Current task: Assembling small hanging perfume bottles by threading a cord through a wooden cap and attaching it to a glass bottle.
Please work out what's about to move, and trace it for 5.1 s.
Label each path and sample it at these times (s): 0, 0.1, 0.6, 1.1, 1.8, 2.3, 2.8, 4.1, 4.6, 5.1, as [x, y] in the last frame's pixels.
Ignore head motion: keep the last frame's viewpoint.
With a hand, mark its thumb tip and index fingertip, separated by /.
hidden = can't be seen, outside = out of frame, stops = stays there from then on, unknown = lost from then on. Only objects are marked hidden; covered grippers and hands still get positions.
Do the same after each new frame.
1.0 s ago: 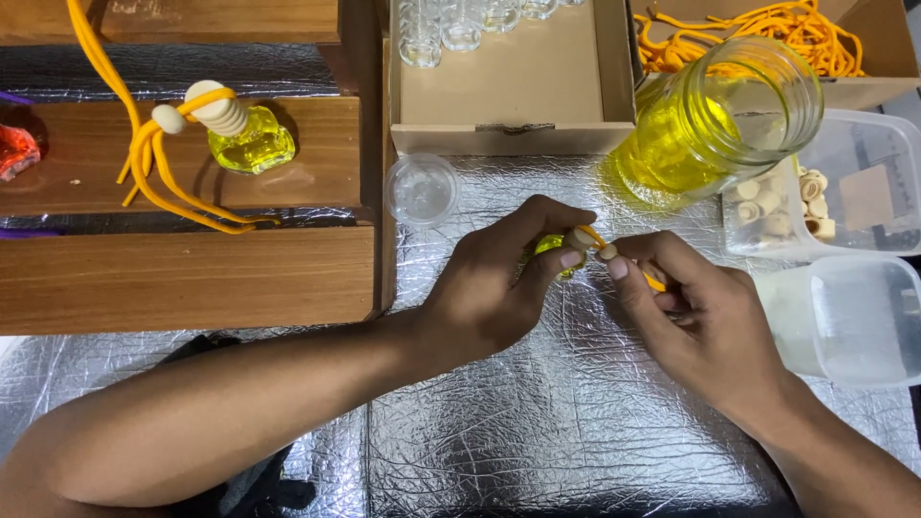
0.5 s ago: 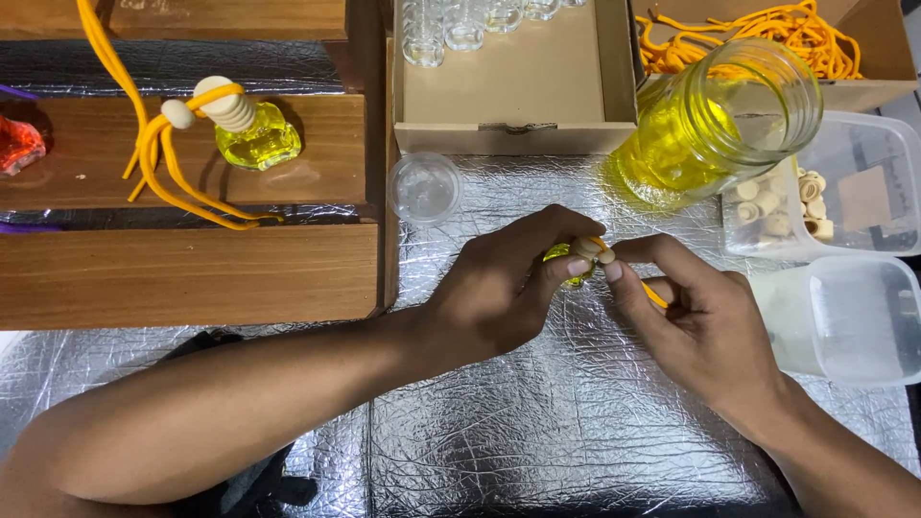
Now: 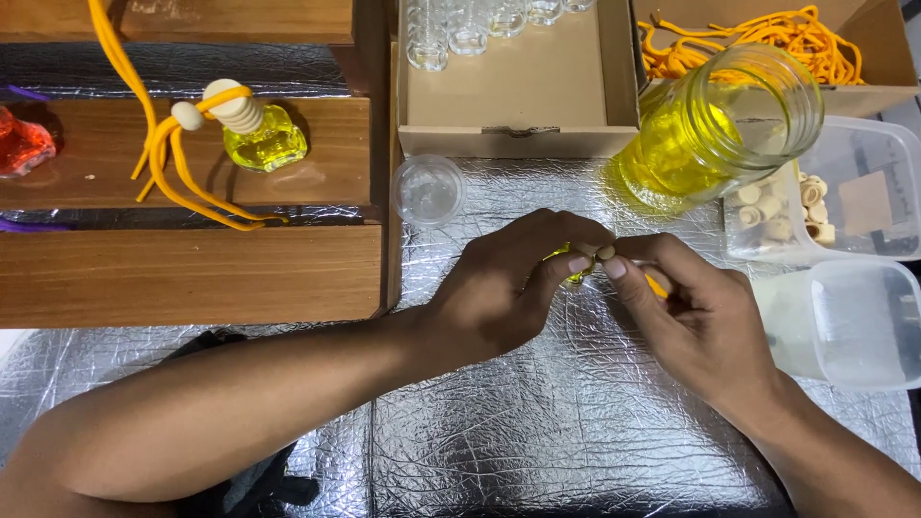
small yellow perfume bottle with wooden cap and orange cord: [573, 259] [571, 259] [572, 253] [573, 254] [580, 232] [595, 258] [590, 268] [603, 268] [615, 237] [597, 236]
left hand: [576, 252]/[603, 241] [575, 253]/[599, 244] [578, 256]/[583, 228] [569, 254]/[591, 240] [587, 262]/[567, 270] [569, 256]/[561, 272] [573, 245]/[570, 247] [590, 246]/[587, 247] [533, 222]/[542, 199] [550, 279]/[595, 231]
right hand: [613, 272]/[612, 275] [611, 270]/[605, 267] [616, 274]/[611, 275] [615, 287]/[613, 276] [593, 308]/[584, 266] [592, 290]/[595, 227] [594, 285]/[597, 264] [615, 269]/[612, 230] [632, 250]/[640, 203] [612, 259]/[610, 216]

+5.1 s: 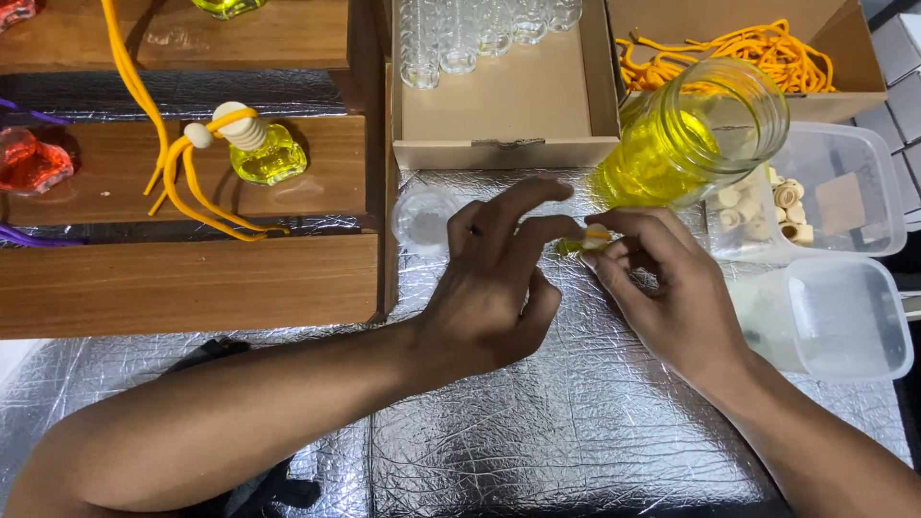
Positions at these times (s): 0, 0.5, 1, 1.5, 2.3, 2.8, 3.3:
small yellow perfume bottle with wooden cap and orange cord: [581, 242] [577, 231] [560, 222] [549, 226] [553, 215] stops
left hand: [535, 282]/[575, 235] [582, 333]/[590, 352] [567, 305]/[564, 309] [589, 334]/[610, 306] [576, 332]/[570, 278] [581, 334]/[518, 283] [584, 337]/[569, 291]
right hand: [596, 264]/[592, 223] [593, 249]/[595, 223] [580, 238]/[581, 210] [574, 234]/[571, 212] stops

